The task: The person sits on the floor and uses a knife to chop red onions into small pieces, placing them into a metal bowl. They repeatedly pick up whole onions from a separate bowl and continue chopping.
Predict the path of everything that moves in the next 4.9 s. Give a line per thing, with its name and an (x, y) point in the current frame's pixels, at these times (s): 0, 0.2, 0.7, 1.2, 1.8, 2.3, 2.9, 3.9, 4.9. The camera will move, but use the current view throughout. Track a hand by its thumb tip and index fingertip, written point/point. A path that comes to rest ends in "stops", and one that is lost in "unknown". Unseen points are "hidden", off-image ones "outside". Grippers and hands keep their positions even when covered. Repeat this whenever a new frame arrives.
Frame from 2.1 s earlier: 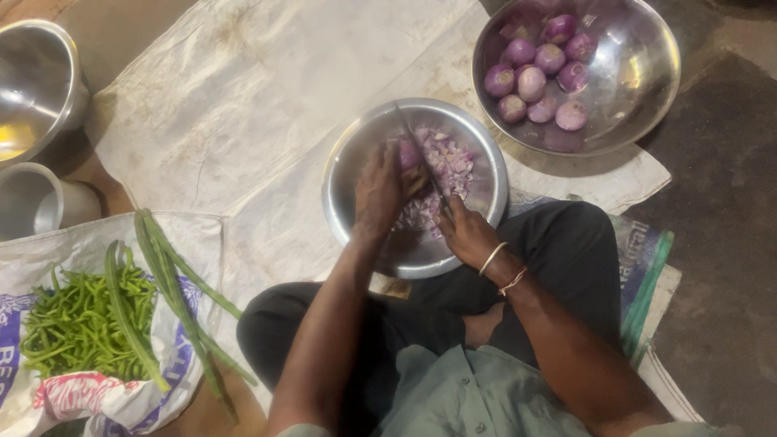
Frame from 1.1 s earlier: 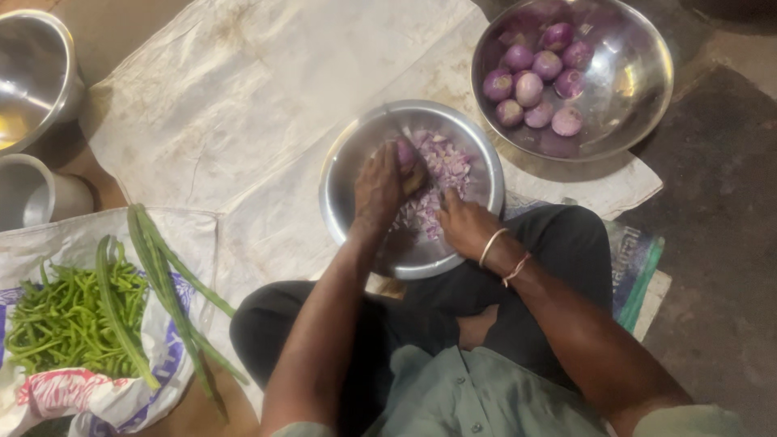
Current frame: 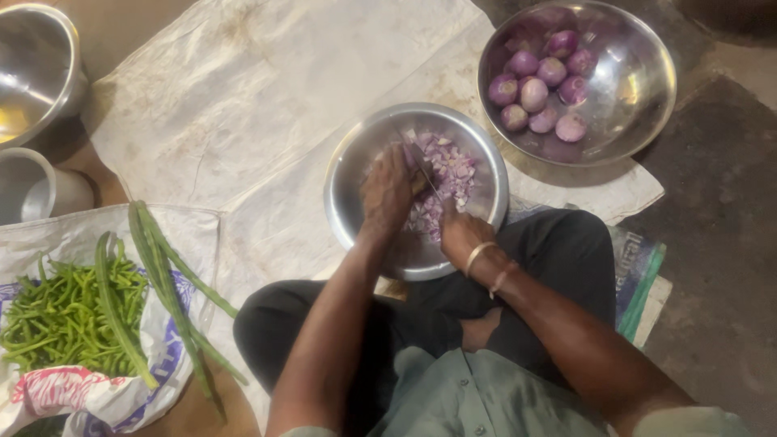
kitchen knife: (426, 176) (411, 161) (424, 178) (411, 165) (421, 178) (407, 161) (426, 189) (410, 170) (474, 180)
left hand: (409, 163)/(398, 142) (422, 173)/(394, 141) (409, 168)/(396, 143) (428, 176)/(397, 147) (403, 169)/(399, 147) (407, 172)/(398, 144) (408, 175)/(398, 142) (412, 180)/(397, 148) (430, 186)/(419, 159)
right hand: (446, 221)/(451, 207) (434, 208)/(438, 192) (440, 231)/(452, 216) (427, 217)/(435, 205) (438, 229)/(448, 219) (426, 211)/(430, 199) (439, 241)/(449, 227) (424, 216)/(427, 196) (473, 219)/(481, 209)

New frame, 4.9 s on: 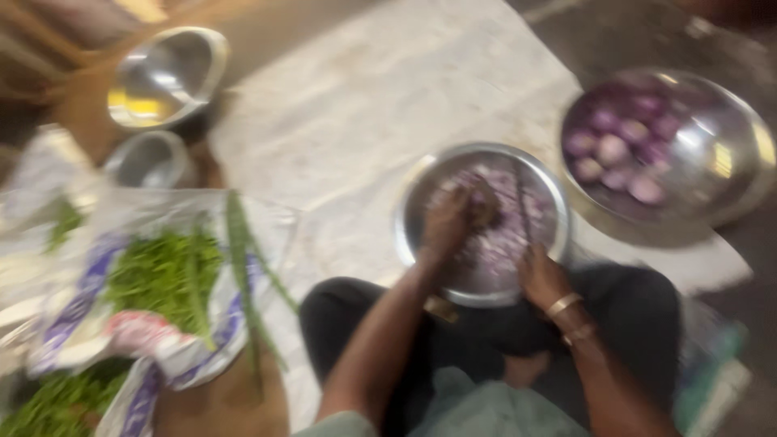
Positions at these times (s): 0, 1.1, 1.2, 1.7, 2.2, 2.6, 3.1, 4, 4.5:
kitchen knife: (524, 218) (478, 201) (471, 191) (487, 210) (481, 210) (467, 202) (495, 232) (476, 213) (468, 198)
left hand: (479, 216)/(473, 189) (466, 197)/(463, 181) (467, 197)/(464, 181) (468, 204)/(462, 179) (464, 203)/(460, 186) stops
right hand: (517, 256)/(527, 248) (493, 249)/(504, 238) (486, 239)/(496, 230) (498, 262)/(509, 249) (496, 263)/(506, 243) (478, 247)/(488, 236) (508, 289)/(520, 276) (492, 266)/(503, 250) (482, 245)/(493, 234)

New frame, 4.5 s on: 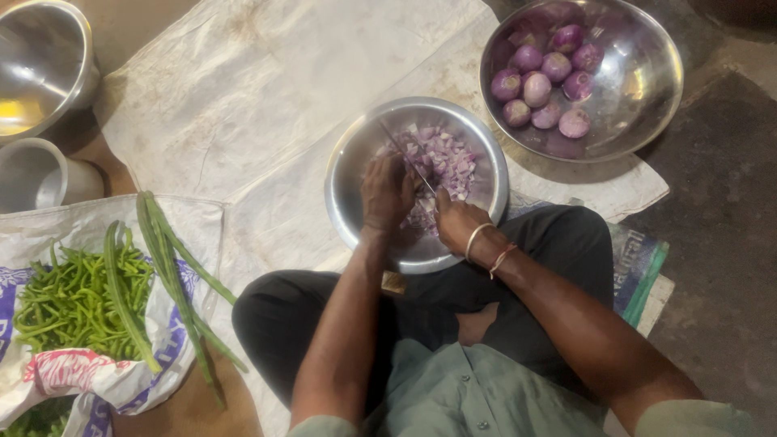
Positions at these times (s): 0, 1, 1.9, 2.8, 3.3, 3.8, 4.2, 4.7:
kitchen knife: (414, 168) (452, 224) (463, 217) (430, 210) (395, 175) (426, 251) (418, 227) (442, 215)
peeled red onion: (506, 85) (506, 85) (506, 85) (506, 85) (506, 85) (497, 75) (488, 66) (382, 146)
small wooden cutting block: (413, 183) (413, 183) (422, 170) (415, 170) (410, 177) stops
left hand: (408, 173)/(403, 160) (400, 161)/(394, 147) (399, 144)/(392, 135) (410, 148)/(399, 131) (572, 116)/(587, 86) (543, 89)/(547, 65) (529, 72)/(527, 48) (393, 151)/(405, 141)
right hand: (436, 214)/(445, 201) (471, 280)/(480, 266) (473, 275)/(480, 241) (433, 262)/(429, 257) (414, 280)/(424, 270) (429, 278)/(420, 277) (423, 279)/(425, 271) (443, 269)/(437, 260)

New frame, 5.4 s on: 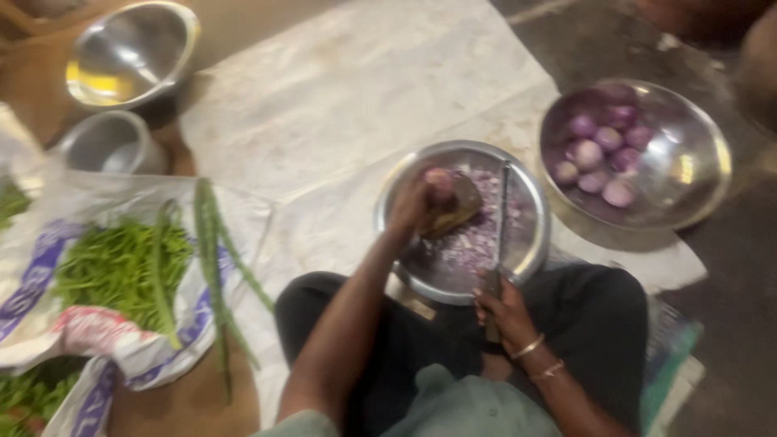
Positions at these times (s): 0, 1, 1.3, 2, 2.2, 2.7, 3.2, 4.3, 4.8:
kitchen knife: (501, 233) (488, 224) (474, 205) (470, 212) (471, 213) (466, 212) (459, 206) (460, 205) (480, 205)
peeled red onion: (437, 186) (454, 187) (454, 186) (452, 188) (455, 188) (458, 186) (457, 185) (448, 189) (460, 192)
left hand: (438, 188)/(436, 167) (467, 208)/(448, 167) (466, 208)/(448, 168) (467, 206)/(438, 153) (463, 208)/(444, 154) (467, 190)/(452, 193) (461, 192)/(452, 178) (460, 202)/(438, 166) (467, 211)/(460, 178)
right hand: (477, 293)/(478, 275) (476, 275)/(479, 265) (474, 256)/(489, 239) (479, 261)/(492, 240) (480, 262)/(494, 248) (483, 253)/(491, 244) (476, 235)/(477, 223) (472, 237)/(481, 216) (480, 251)/(492, 234)

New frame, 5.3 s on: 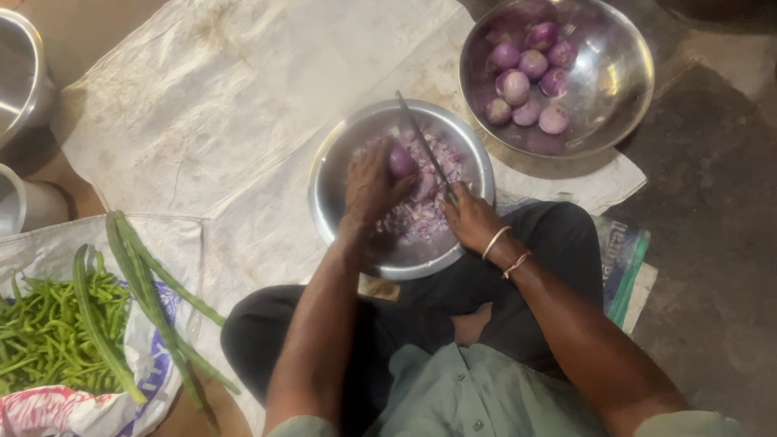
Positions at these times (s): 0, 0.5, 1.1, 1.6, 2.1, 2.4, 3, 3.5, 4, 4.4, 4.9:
kitchen knife: (429, 152) (451, 143) (440, 133) (433, 144) (407, 180) (411, 184) (398, 180) stops
peeled red onion: (402, 160) (388, 164) (384, 162) (390, 165) (386, 163) (387, 164) (385, 160) (382, 160) (389, 164) (388, 162) (383, 157)
left hand: (415, 181)/(397, 142) (390, 184)/(359, 142) (314, 207)/(293, 194) (403, 187)/(374, 138) (395, 174)/(374, 126) (395, 178)/(389, 148) (403, 176)/(394, 176) (390, 172)/(386, 168) (400, 169)/(396, 179) (400, 175)/(391, 181) (398, 173)/(375, 162)
right hand: (442, 203)/(452, 188) (451, 206)/(464, 177) (449, 202)/(456, 172) (442, 200)/(451, 175) (426, 225)/(433, 205) (428, 217)/(435, 201) (419, 208)/(418, 195) (422, 214)/(424, 200) (415, 201)/(420, 202) (414, 203)/(418, 201) (421, 215)/(419, 200)

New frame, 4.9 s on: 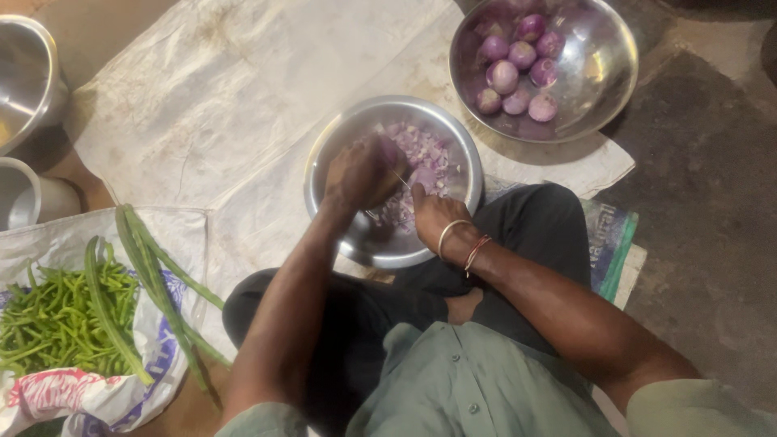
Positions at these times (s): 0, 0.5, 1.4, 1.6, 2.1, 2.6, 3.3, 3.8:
kitchen knife: (399, 177) (402, 178) (403, 160) (405, 160) (412, 167) (394, 152) (400, 167) (389, 158)
left hand: (404, 167)/(381, 156) (409, 168)/(383, 148) (405, 172)/(383, 146) (400, 174)/(375, 135) (393, 167)/(387, 152) (400, 172)/(381, 147) (394, 167)/(379, 144) (397, 174)/(377, 153)
right hand: (427, 209)/(425, 194) (419, 199)/(419, 189) (420, 216)/(428, 195) (423, 214)/(431, 196) (437, 213)/(444, 192) (417, 199)/(424, 182) (418, 211)/(425, 197) (411, 205)/(415, 184)

